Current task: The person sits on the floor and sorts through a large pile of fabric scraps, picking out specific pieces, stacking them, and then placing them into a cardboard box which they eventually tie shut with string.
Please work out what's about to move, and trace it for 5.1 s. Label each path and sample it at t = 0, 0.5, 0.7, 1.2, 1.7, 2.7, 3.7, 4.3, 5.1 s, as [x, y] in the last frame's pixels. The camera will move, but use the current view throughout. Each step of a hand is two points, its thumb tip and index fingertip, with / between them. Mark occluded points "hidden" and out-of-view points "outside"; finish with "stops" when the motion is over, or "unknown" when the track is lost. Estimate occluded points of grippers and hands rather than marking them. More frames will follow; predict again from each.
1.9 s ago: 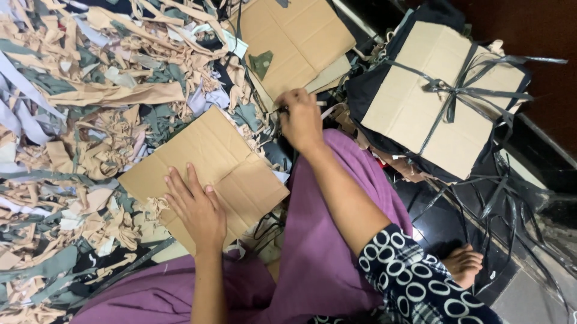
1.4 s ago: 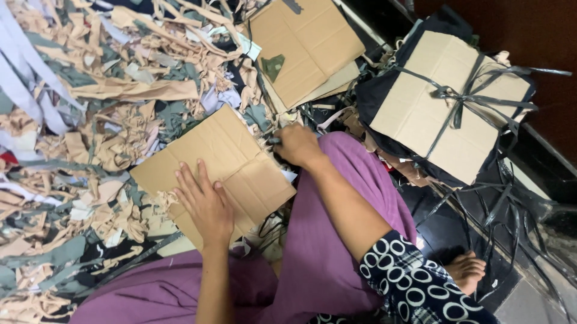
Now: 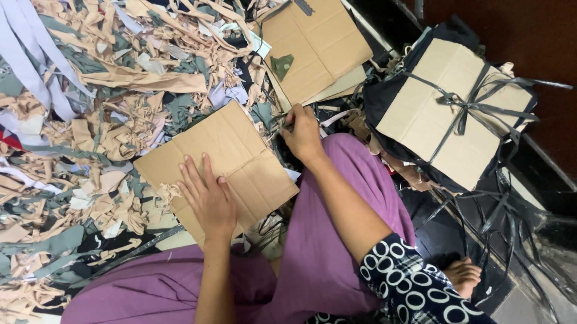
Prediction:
cardboard-covered fabric bundle: [216, 174] [216, 174] [216, 174] [216, 174] [216, 174] [216, 174] [216, 174] [222, 169] [228, 160]
black plastic string: [280, 130] [265, 138] [288, 135] [277, 133] [207, 152] [191, 183] [189, 185] [199, 176] [223, 158]
left hand: [220, 178]/[204, 155] [219, 178]/[203, 155] [220, 178]/[204, 155] [220, 181]/[203, 156] [219, 179]/[194, 161] [174, 232]/[178, 232] [153, 211]/[123, 207] [184, 190]/[186, 187] [198, 181]/[184, 171]
right hand: [283, 133]/[289, 123] [266, 137]/[263, 136] [293, 142]/[296, 142] [276, 133]/[277, 129] [193, 151]/[183, 153] [191, 183]/[175, 171] [189, 184]/[171, 172] [199, 174]/[181, 164] [197, 171]/[180, 160]

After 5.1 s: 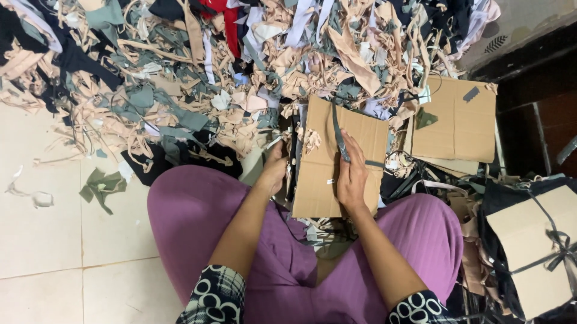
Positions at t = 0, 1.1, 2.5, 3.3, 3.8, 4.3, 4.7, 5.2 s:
black plastic string: [345, 157] [351, 143] [334, 171] [353, 162] [348, 167] [341, 162] [351, 161] [351, 169]
left hand: [293, 157]/[285, 141] [345, 157]/[334, 135] [342, 168]/[349, 162] [334, 165]/[336, 160] [343, 164]/[343, 175] [341, 164]/[336, 164] [353, 159]/[348, 161] [343, 168]/[339, 169]
right hand: [346, 155]/[339, 138] [361, 151]/[346, 138] [446, 123]/[476, 108] [282, 146]/[262, 133] [358, 173]/[357, 178] [357, 169]/[358, 167] [354, 155]/[346, 155] [457, 105]/[449, 91]

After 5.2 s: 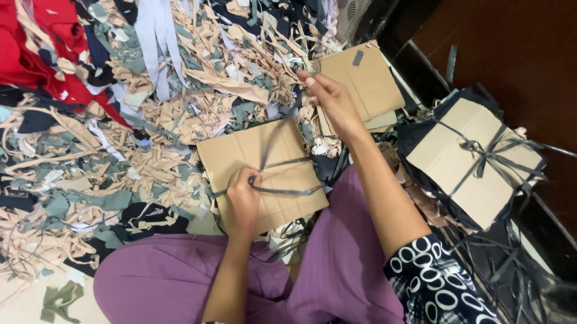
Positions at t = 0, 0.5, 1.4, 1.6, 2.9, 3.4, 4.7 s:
left hand: [261, 176]/[256, 179] [259, 172]/[254, 175] [273, 189]/[269, 197] [272, 194]/[269, 201] [264, 176]/[255, 170] [268, 182]/[267, 180] [290, 213]/[271, 210]
right hand: [302, 84]/[298, 74] [259, 153]/[262, 153] [266, 151]/[268, 149] [268, 150]/[270, 148] [265, 168]/[268, 164] [270, 173]/[269, 178] [272, 155]/[273, 123]

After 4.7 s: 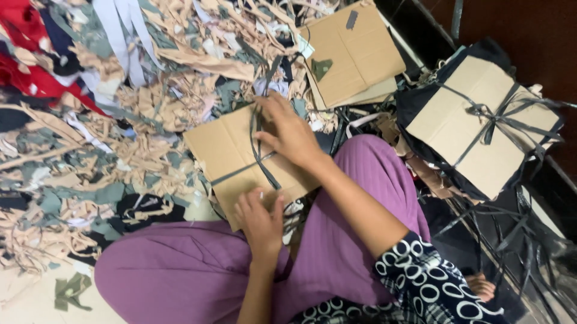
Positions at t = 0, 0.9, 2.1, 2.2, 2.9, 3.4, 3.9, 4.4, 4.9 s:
black plastic string: hidden [302, 241] [286, 251] [286, 250] [291, 253] [292, 251] [289, 250] [293, 246] [262, 163]
left hand: [282, 195]/[262, 192] [306, 262]/[302, 248] [289, 273]/[280, 280] [290, 273]/[281, 276] [291, 273]/[286, 285] [294, 275]/[289, 292] [290, 275]/[286, 291] [300, 262]/[292, 274] [236, 185]/[229, 176]
right hand: [257, 136]/[255, 101] [307, 190]/[265, 158] [278, 205]/[266, 201] [282, 209]/[260, 201] [292, 213]/[284, 214] [303, 222]/[286, 207] [301, 226]/[299, 226] [285, 225]/[286, 229] [259, 177]/[259, 176]

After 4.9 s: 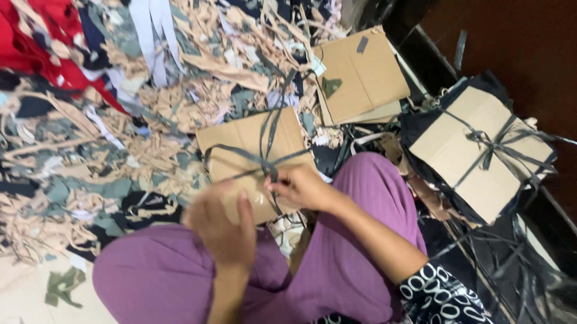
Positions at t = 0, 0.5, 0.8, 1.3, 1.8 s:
cardboard-covered fabric bundle: [260, 167] [263, 173] [265, 183] [269, 200] [270, 196]
black plastic string: [270, 176] [261, 141] [263, 160] [263, 164] [264, 157]
left hand: [247, 193]/[240, 185] [269, 157]/[265, 160] [269, 149]/[258, 150] [267, 156]/[255, 159] [268, 155]/[257, 160]
right hand: [267, 188]/[266, 188] [243, 111]/[257, 124] [254, 128]/[267, 144] [261, 142]/[266, 138] [242, 142]/[251, 140]

